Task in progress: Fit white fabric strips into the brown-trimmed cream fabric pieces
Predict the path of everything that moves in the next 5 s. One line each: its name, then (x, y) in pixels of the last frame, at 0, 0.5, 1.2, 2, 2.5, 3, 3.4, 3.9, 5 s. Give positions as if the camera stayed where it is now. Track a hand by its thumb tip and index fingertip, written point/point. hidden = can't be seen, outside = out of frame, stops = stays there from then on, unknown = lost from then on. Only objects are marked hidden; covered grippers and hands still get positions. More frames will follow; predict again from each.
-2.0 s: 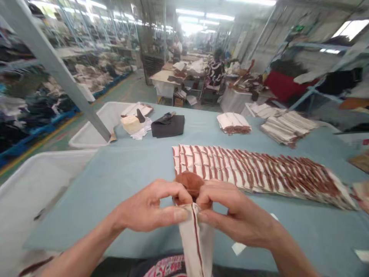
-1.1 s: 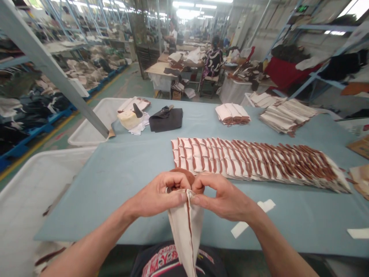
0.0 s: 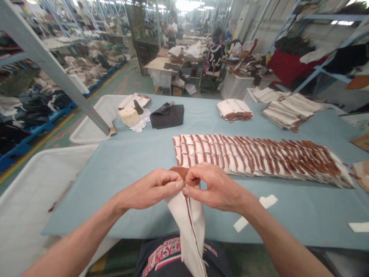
cream fabric piece with brown trim: (187, 214) (166, 178) (196, 201) (216, 192) (220, 207) (216, 208) (214, 204) (212, 204) (195, 192)
white fabric strip: (258, 209) (258, 209) (258, 209) (258, 209) (260, 207) (263, 208) (280, 205) (292, 194) (233, 187)
left hand: (188, 184)/(171, 197) (180, 173)/(179, 187) (194, 189)/(192, 197) (227, 201)/(222, 206) (235, 220)/(234, 221) (238, 231)/(237, 223) (238, 231)/(237, 224) (237, 228)/(237, 224) (220, 178)/(222, 177)
right hand: (185, 188)/(194, 189) (185, 181)/(187, 188) (198, 222)/(197, 212) (235, 228)/(237, 225) (239, 224)/(240, 221) (256, 218)/(253, 216) (297, 201)/(291, 199) (330, 178)/(323, 178) (250, 162)/(248, 165)

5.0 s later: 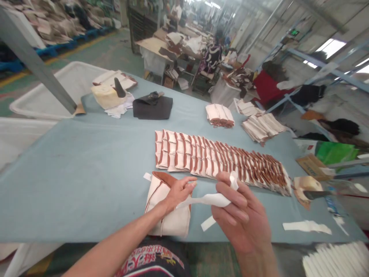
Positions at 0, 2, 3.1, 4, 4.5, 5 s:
cream fabric piece with brown trim: (167, 206) (166, 255) (134, 219) (141, 218) (139, 220) (136, 217)
white fabric strip: (208, 200) (175, 219) (155, 211) (170, 207) (168, 208) (167, 209)
right hand: (231, 180)/(228, 181) (175, 222)/(168, 222) (158, 209)/(158, 216) (165, 206)/(170, 215) (161, 208)/(166, 217) (157, 210)/(164, 219)

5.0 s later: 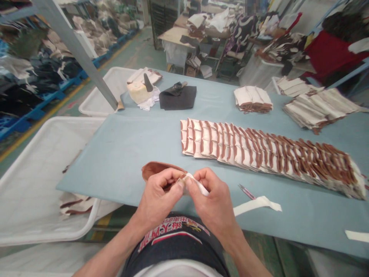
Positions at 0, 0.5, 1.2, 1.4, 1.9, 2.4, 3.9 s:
cream fabric piece with brown trim: (172, 181) (173, 178) (183, 193) (186, 191) (190, 198) (195, 201) (186, 196)
white fabric strip: (196, 183) (194, 199) (196, 210) (202, 221) (203, 229) (202, 238) (198, 223)
left hand: (185, 183)/(188, 186) (181, 188)/(187, 191) (185, 182)/(190, 190) (187, 185)/(193, 193) (182, 189)/(194, 193) (186, 198)/(204, 200) (194, 192)/(177, 196)
right hand: (189, 178)/(195, 187) (189, 181)/(194, 192) (194, 175)/(193, 163) (190, 190)/(190, 176) (197, 188)/(205, 195) (206, 197)/(205, 201) (197, 173)/(201, 193)

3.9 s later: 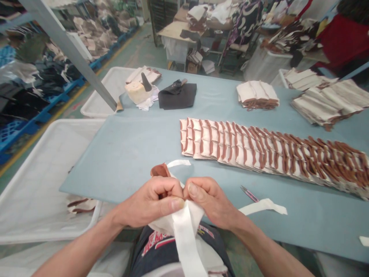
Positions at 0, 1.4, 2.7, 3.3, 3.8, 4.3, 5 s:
cream fabric piece with brown trim: (176, 209) (177, 196) (178, 201) (178, 201) (178, 203) (179, 203) (178, 209)
white fabric strip: (186, 240) (180, 219) (179, 221) (180, 224) (179, 225) (183, 228) (184, 238)
left hand: (184, 204)/(167, 208) (178, 186)/(172, 193) (176, 187)/(171, 195) (176, 191)/(173, 196) (178, 193)/(171, 197) (177, 193)/(174, 202) (178, 198)/(157, 208)
right hand: (187, 184)/(193, 204) (188, 179)/(187, 188) (184, 184)/(183, 188) (186, 185)/(187, 197) (190, 184)/(189, 191) (188, 191)/(184, 191) (188, 201)/(188, 207)

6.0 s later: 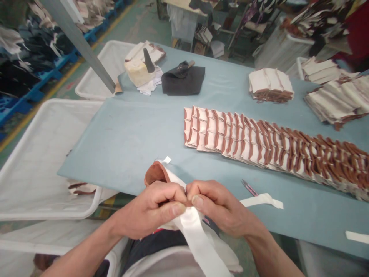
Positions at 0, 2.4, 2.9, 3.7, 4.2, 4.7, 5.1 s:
cream fabric piece with brown trim: (182, 206) (61, 141) hidden hidden hidden hidden hidden
small bunch of white fabric strips: (262, 199) (262, 199) (262, 199) (286, 200) (282, 206) (286, 204) outside

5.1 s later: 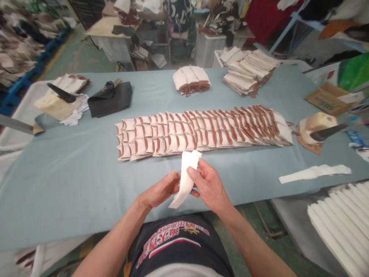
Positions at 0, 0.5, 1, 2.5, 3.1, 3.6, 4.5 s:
small bunch of white fabric strips: (186, 178) (197, 188) (181, 163) (178, 196) (168, 198) (162, 189) (169, 180)
left hand: (176, 170)/(197, 178) (192, 179)/(207, 183) (187, 184)/(176, 158) (182, 180)/(191, 173) (177, 207)/(188, 175) (176, 192)/(183, 184) (183, 196)/(187, 192)
right hand: (186, 168)/(184, 169) (192, 160)/(190, 165) (183, 158)/(186, 166) (188, 194)/(184, 196) (180, 190)/(180, 198) (178, 187)/(178, 193) (183, 159)/(184, 166)

